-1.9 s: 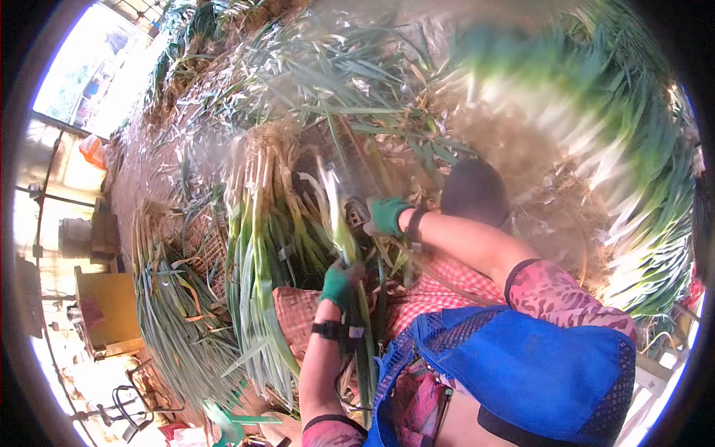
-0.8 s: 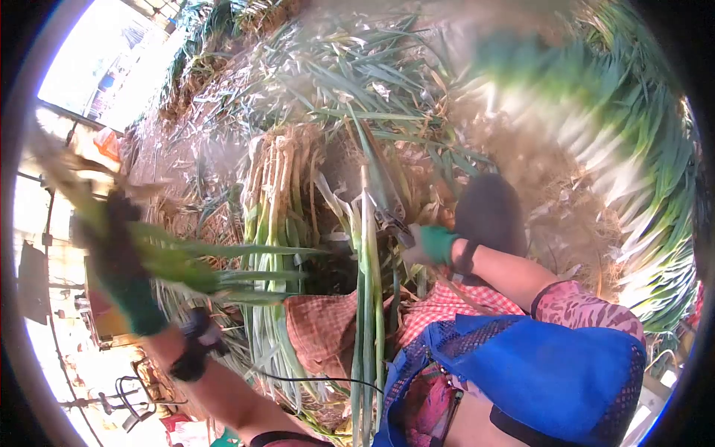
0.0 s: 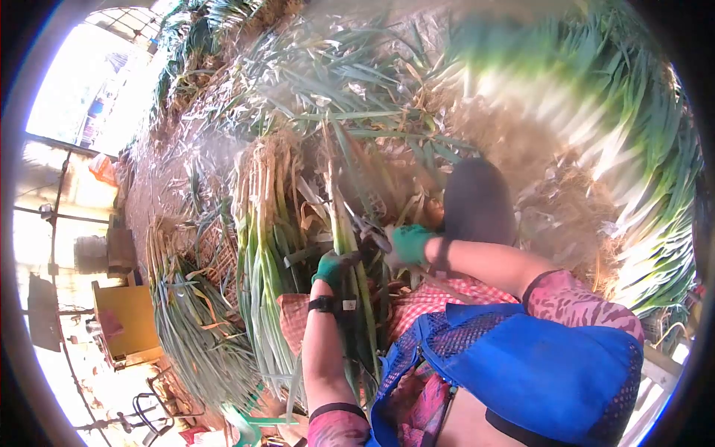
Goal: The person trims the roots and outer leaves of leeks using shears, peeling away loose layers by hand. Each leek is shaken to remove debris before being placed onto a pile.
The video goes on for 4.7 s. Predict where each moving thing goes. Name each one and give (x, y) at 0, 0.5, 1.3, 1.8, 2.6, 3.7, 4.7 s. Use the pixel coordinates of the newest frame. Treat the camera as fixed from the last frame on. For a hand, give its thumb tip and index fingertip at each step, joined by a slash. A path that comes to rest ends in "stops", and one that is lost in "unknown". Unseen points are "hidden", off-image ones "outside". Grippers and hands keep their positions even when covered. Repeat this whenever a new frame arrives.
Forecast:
metal shears: (373, 236) (382, 257) (346, 227) (352, 218) (351, 225) (378, 270) (345, 232)
long leek: (340, 232) (320, 240) (324, 248) (329, 244) stops
long leek: hidden hidden hidden (262, 237) (259, 235) (318, 253) (323, 247)
left hand: (356, 249)/(356, 255) (335, 248)/(338, 253) (328, 260)/(333, 262) (334, 254)/(347, 269) (287, 249)/(277, 251) (335, 266)/(333, 264) (343, 263)/(340, 260)
right hand: (391, 261)/(395, 241) (409, 287)/(412, 268) (366, 254)/(370, 236) (368, 241)/(371, 222) (370, 246)/(374, 229) (410, 300)/(408, 279) (356, 251)/(366, 248)

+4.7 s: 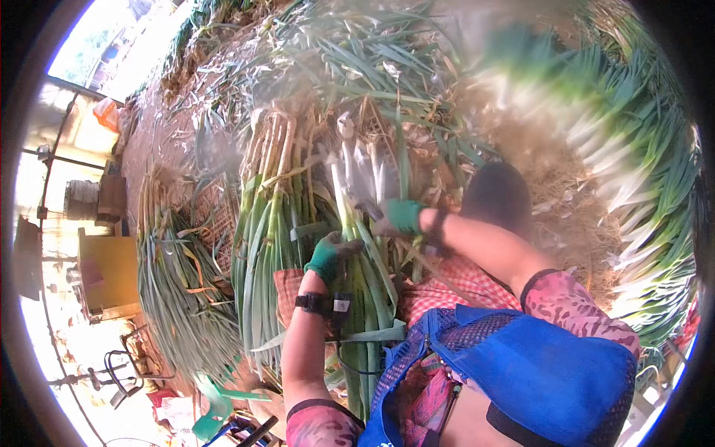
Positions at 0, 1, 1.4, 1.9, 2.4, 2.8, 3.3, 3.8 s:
metal shears: (368, 209) (398, 219) (408, 217) (403, 250) (393, 253) (378, 229) (358, 190) (354, 218)
long leek: (345, 221) (325, 227) (325, 227) hidden hidden hidden hidden hidden
long leek: (268, 212) (258, 206) (246, 209) (336, 204) (337, 203) (334, 203) (331, 203) (329, 215)
left hand: (361, 242)/(357, 238) (286, 236)/(264, 224) (256, 243)/(237, 225) (342, 227)/(337, 231) (345, 229)/(338, 232) (344, 227)/(339, 229) (332, 224)/(333, 232) (318, 233)/(321, 228)
right hand: (377, 232)/(386, 230) (406, 246)/(417, 230) (418, 247)/(428, 241) (420, 280)/(416, 264) (413, 289)/(414, 274) (390, 258)/(400, 251) (365, 214)/(376, 209) (371, 245)/(378, 237)

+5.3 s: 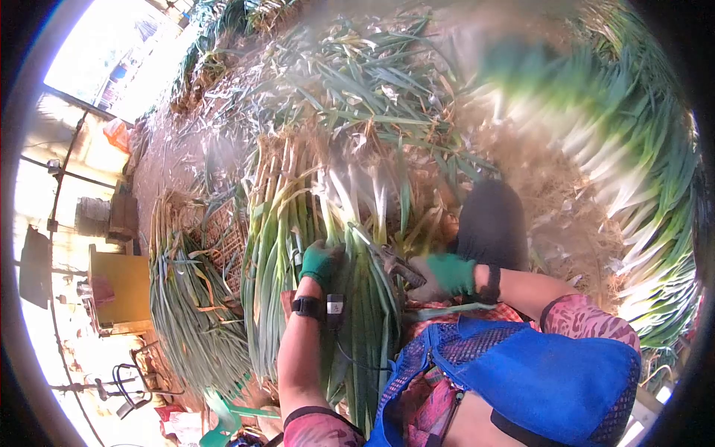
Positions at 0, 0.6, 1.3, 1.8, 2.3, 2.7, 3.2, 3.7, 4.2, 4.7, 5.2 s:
metal shears: (394, 265) (354, 211) (370, 221) (387, 237) (401, 258) (377, 230) (383, 241) (361, 195) (366, 245) (378, 227) (394, 232)
thick leek: hidden (277, 221) (279, 222) (286, 217) (339, 226) (344, 223) (340, 226) (342, 227) (328, 234) (353, 225) (353, 225)
left hand: (341, 245)/(333, 249) (347, 254)/(340, 257) (292, 245)/(277, 242) (293, 244)/(286, 245) (347, 243)/(345, 248) (354, 247)/(350, 247) (349, 244)/(351, 249) (348, 246)/(349, 251) (319, 261)/(328, 248) (312, 233)/(308, 235) (285, 246)/(281, 231)
right hand: (411, 297)/(417, 280) (366, 234)/(375, 225) (383, 249)/(390, 228) (397, 267)/(408, 251) (412, 292)/(418, 281) (383, 254)/(391, 249) (392, 270)/(403, 259) (371, 216)/(380, 208) (384, 279)/(393, 265) (387, 255)/(398, 238) (403, 261)/(413, 244)

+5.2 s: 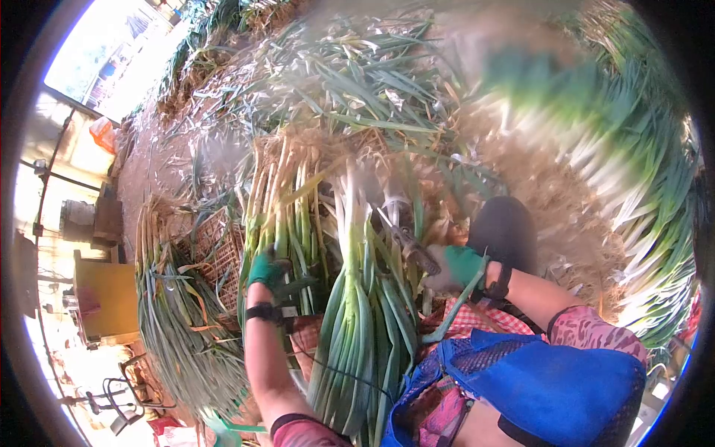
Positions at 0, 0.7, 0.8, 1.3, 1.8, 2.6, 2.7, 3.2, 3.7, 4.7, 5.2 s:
metal shears: (416, 253) (439, 274) (436, 276) (404, 283) (400, 277) (385, 222) (392, 242) (372, 206) (401, 211) hidden hidden
thick leek: (353, 251) (353, 251) (353, 251) (353, 251) (353, 251) (353, 251) (353, 251) (353, 251) (353, 251) (373, 237) (362, 252)
bunch of thick leeks: (268, 240) (358, 224) (348, 227) (349, 228) (343, 227) (347, 232) (347, 234) (343, 234) (346, 231) (271, 256) (299, 306)
left hand: (289, 264)/(283, 247) (344, 234)/(345, 239) (334, 237)/(332, 245) (335, 241)/(330, 251) (329, 249)/(329, 244) (331, 252)/(332, 253) (329, 253)/(331, 254) (330, 261)/(332, 261) (354, 249)/(345, 241) (277, 267)/(282, 265) (314, 316)/(315, 298)
right hand: (426, 284)/(434, 264) (457, 313)/(452, 291) (454, 314)/(449, 291) (423, 315)/(430, 297) (422, 314)/(426, 293) (388, 249)/(401, 242) (393, 264)/(408, 257) (379, 230)/(387, 224) (403, 220)/(406, 200) (366, 244)/(350, 239) (344, 243)/(334, 250)

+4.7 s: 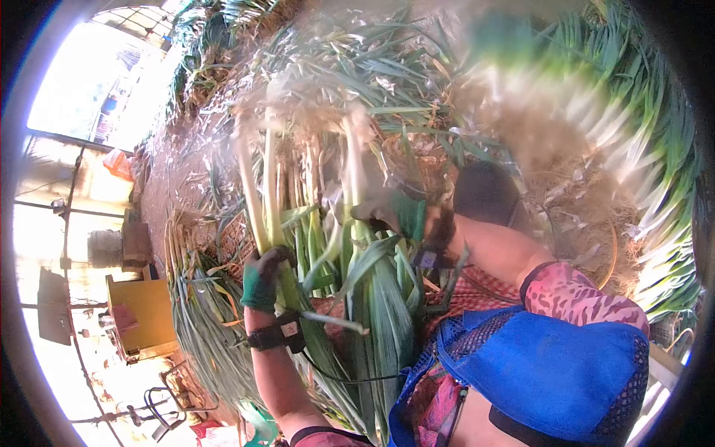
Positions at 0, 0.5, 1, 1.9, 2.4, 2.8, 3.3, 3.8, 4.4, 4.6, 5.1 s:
thick leek: (360, 212) (341, 225) hidden hidden hidden hidden hidden hidden hidden hidden hidden
bunch of thick leeks: (271, 240) (288, 271) (289, 261) (309, 315) (348, 286) (358, 286) (365, 284) (337, 287) (336, 298) (344, 299) (330, 298)
left hand: (279, 249)/(285, 248) (304, 283)/(307, 269) (289, 269)/(293, 250) (335, 351)/(329, 331) (367, 328)/(347, 303) (375, 323)/(355, 313) (385, 321)/(362, 316) (352, 343)/(351, 322) (351, 324)/(326, 303) (352, 317)/(323, 295) (347, 316)/(325, 311)
right hand: (352, 219)/(341, 217) (322, 217)/(319, 226) (302, 270)/(292, 247) (371, 40)/(346, 48) (317, 196)/(293, 167) (308, 134)/(315, 116) (342, 134)/(335, 120) (362, 133)/(353, 124) (395, 62)/(400, 62) (390, 215)/(402, 199) (390, 142)/(377, 125)

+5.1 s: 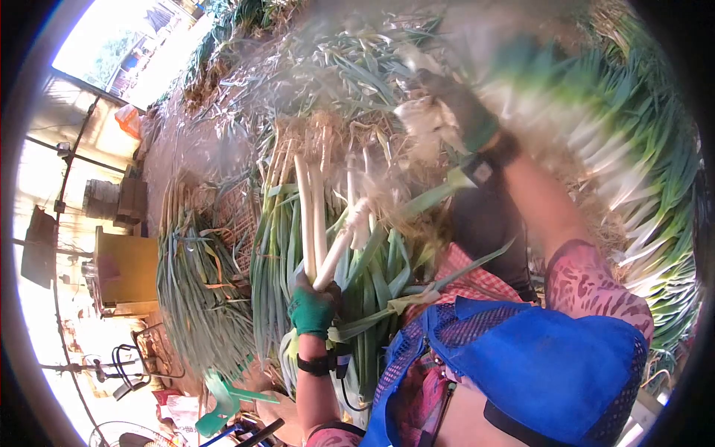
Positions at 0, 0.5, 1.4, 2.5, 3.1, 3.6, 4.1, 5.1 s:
bunch of thick leeks: (318, 263) (321, 262) (175, 354) (149, 280) (349, 199) (536, 30) (650, 173) (502, 74)
left hand: (332, 283)/(312, 276) (331, 279)/(312, 275) (165, 343)/(162, 340) (163, 288)/(145, 284) (347, 262)/(319, 214) (418, 21)/outside (351, 225)/(339, 210) (321, 230)/(318, 225)
right hand: (400, 124)/(391, 109) (370, 227)/(365, 223) (540, 48)/(547, 37) (387, 193)/(377, 187) (359, 209)/(360, 204) (589, 69)/(589, 56) (640, 162)/(645, 161) (409, 199)/(409, 181)

